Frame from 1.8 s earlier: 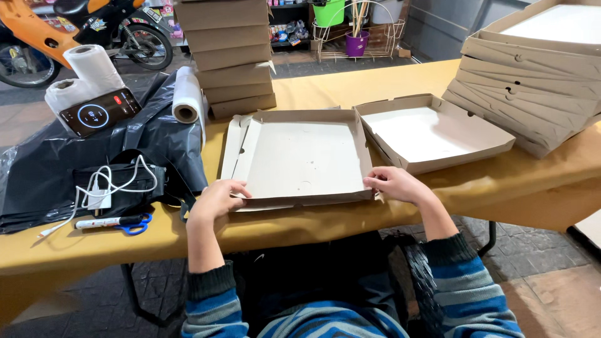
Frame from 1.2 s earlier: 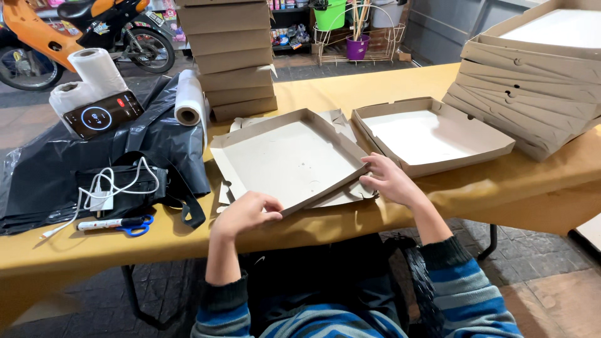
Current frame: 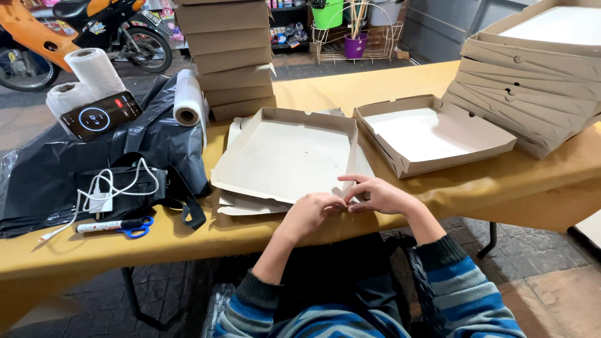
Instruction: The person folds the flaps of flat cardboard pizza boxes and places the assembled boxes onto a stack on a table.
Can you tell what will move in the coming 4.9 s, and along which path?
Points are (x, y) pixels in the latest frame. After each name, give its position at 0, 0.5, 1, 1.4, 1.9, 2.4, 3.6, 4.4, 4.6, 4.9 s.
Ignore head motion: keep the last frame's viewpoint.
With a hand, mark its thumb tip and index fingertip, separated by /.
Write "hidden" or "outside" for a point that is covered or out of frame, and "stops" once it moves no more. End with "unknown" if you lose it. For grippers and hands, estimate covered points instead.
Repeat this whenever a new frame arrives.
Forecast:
cardboard pizza box: (289, 160) (292, 158) (290, 154) (291, 153) (290, 152) (299, 158) (296, 172) (290, 160) stops
left hand: (337, 211)/(346, 205) (342, 206)/(348, 206) (336, 197)/(338, 195) (332, 196)/(337, 190) (331, 195)/(334, 192) (294, 201)/(294, 198) (288, 247)/(289, 244) (330, 218)/(329, 214) (334, 215)/(332, 211) (335, 218)/(337, 214)
right hand: (349, 213)/(343, 204) (360, 211)/(357, 205) (339, 199)/(342, 194) (340, 190)/(339, 179) (338, 189)/(339, 184) (359, 197)/(365, 192) (379, 169)/(367, 165) (348, 206)/(337, 194) (345, 215)/(340, 210) (348, 214)/(346, 216)

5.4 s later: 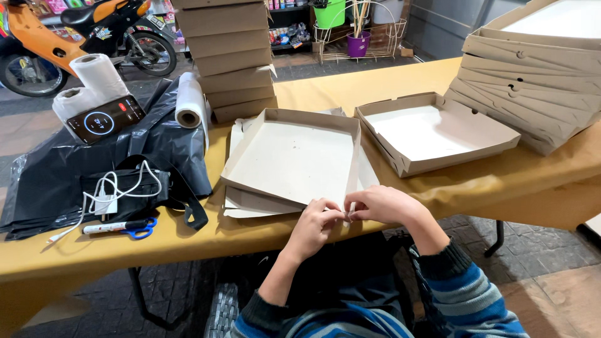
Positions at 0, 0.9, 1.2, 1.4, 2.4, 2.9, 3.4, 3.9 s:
cardboard pizza box: (296, 159) (294, 155) (294, 155) (294, 154) (295, 153) (295, 153) (310, 159) (300, 171)
left hand: (336, 221)/(346, 221) (327, 199)/(334, 196) (329, 200)/(334, 196) (331, 201)/(334, 197) (323, 201)/(330, 199) (325, 200)/(326, 196) (282, 204)/(281, 203) (278, 240)/(288, 230)
right hand: (353, 219)/(351, 216) (343, 200)/(342, 195) (341, 201)/(340, 195) (344, 202)/(344, 197) (335, 197)/(330, 189) (342, 195)/(345, 199) (373, 177)/(379, 187) (380, 172)/(377, 169)

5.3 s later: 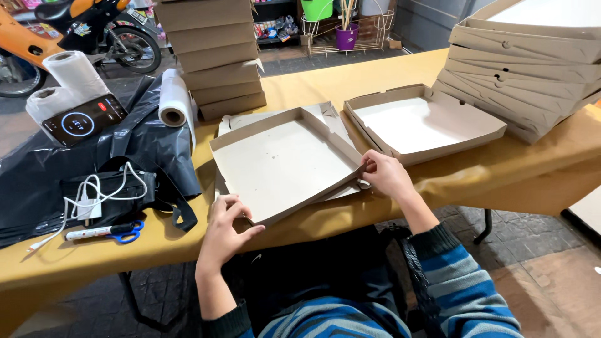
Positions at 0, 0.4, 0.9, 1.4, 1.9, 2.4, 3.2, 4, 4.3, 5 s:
cardboard pizza box: (285, 164) (292, 157) (349, 107) (435, 82) (427, 85) (418, 113) (417, 106) stops
cardboard pizza box: hidden hidden (277, 161) (277, 161) (277, 161) (277, 161) (292, 147) (286, 140) stops
left hand: (263, 228)/(247, 219) (262, 219)/(251, 214) (326, 180)/(320, 178) (409, 146)/(405, 143) (407, 144)/(397, 143) (400, 158)/(391, 153) (338, 191)/(340, 172) (296, 169)/(299, 169) (284, 162)/(288, 160) (293, 169)/(296, 167)
right hand: (362, 177)/(363, 168) (367, 169)/(368, 157) (437, 140)/(445, 124) (523, 115)/(535, 100) (512, 114)/(518, 102) (497, 121)/(496, 119) (399, 108)/(398, 104) (368, 158)/(360, 150) (363, 149)/(358, 144) (354, 148)/(353, 143)

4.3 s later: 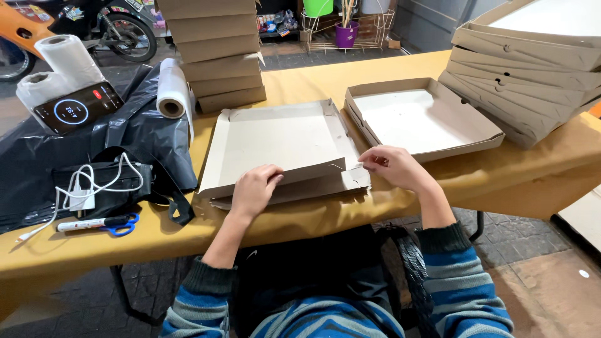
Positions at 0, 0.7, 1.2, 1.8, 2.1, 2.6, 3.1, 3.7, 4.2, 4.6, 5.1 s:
left hand: (280, 176)/(285, 175) (290, 185)/(294, 183) (292, 194)/(295, 191) (223, 207)/(229, 203) (232, 202)/(241, 196) (258, 211)/(256, 208) (303, 212)/(307, 211) (298, 209)/(315, 190) (296, 212)/(316, 188) (294, 212)/(312, 197) (269, 202)/(269, 196)
right hand: (365, 167)/(361, 161) (356, 166)/(355, 160) (353, 175)/(351, 168) (354, 175)/(349, 170) (359, 172)/(353, 162) (353, 173)/(352, 156) (335, 191)/(329, 170) (313, 216)/(311, 210) (303, 212)/(300, 206) (312, 217)/(310, 209) (326, 213)/(327, 201)

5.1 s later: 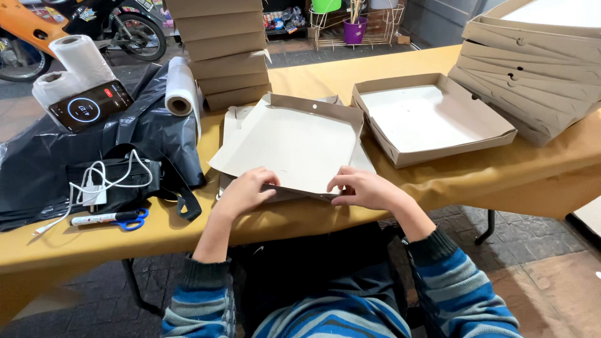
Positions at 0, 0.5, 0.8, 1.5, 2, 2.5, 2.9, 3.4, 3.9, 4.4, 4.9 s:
left hand: (276, 193)/(276, 188) (240, 191)/(244, 188) (251, 196)/(255, 192) (297, 205)/(296, 202) (288, 194)/(286, 192) (303, 199)/(305, 197) (298, 198)/(306, 193) (296, 196)/(308, 188) (279, 193)/(286, 187) (232, 182)/(240, 181) (253, 193)/(255, 196)
right hand: (332, 204)/(333, 192) (366, 197)/(367, 192) (376, 171)/(370, 158) (340, 185)/(333, 161) (304, 205)/(301, 188) (311, 202)/(310, 199) (309, 200)/(305, 192) (305, 199)/(302, 190) (312, 211)/(316, 199) (358, 193)/(369, 182) (372, 169)/(371, 158)

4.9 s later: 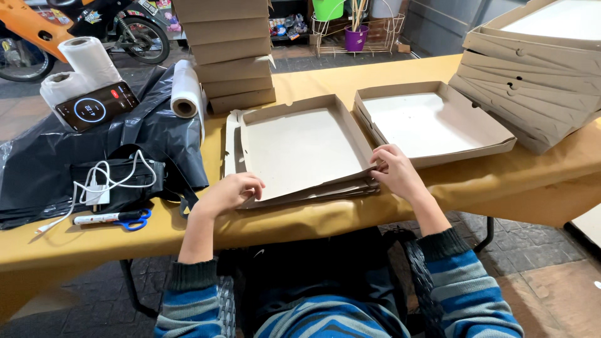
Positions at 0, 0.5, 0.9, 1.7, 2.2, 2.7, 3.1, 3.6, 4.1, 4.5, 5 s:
cardboard pizza box: (302, 150) (299, 147) (296, 152) (298, 151) (298, 151) (298, 151) (297, 152) (298, 156) (301, 152) (307, 143) (366, 106)
left hand: (254, 196)/(257, 199) (256, 199)/(261, 195) (286, 210)/(287, 206) (304, 205)/(306, 203) (302, 207)/(306, 207) (299, 202)/(305, 204) (292, 205)/(299, 203) (261, 179)/(264, 175) (235, 166)/(229, 158) (242, 177)/(235, 159) (298, 143)/(296, 131)
right hand: (372, 174)/(372, 163) (369, 166)/(374, 152) (356, 172)/(362, 148) (322, 212)/(314, 196) (309, 217)/(312, 209) (308, 214)/(308, 207) (323, 220)/(319, 208) (329, 215)/(332, 205) (339, 201)/(353, 175) (368, 185)/(376, 163) (449, 147)/(454, 123)

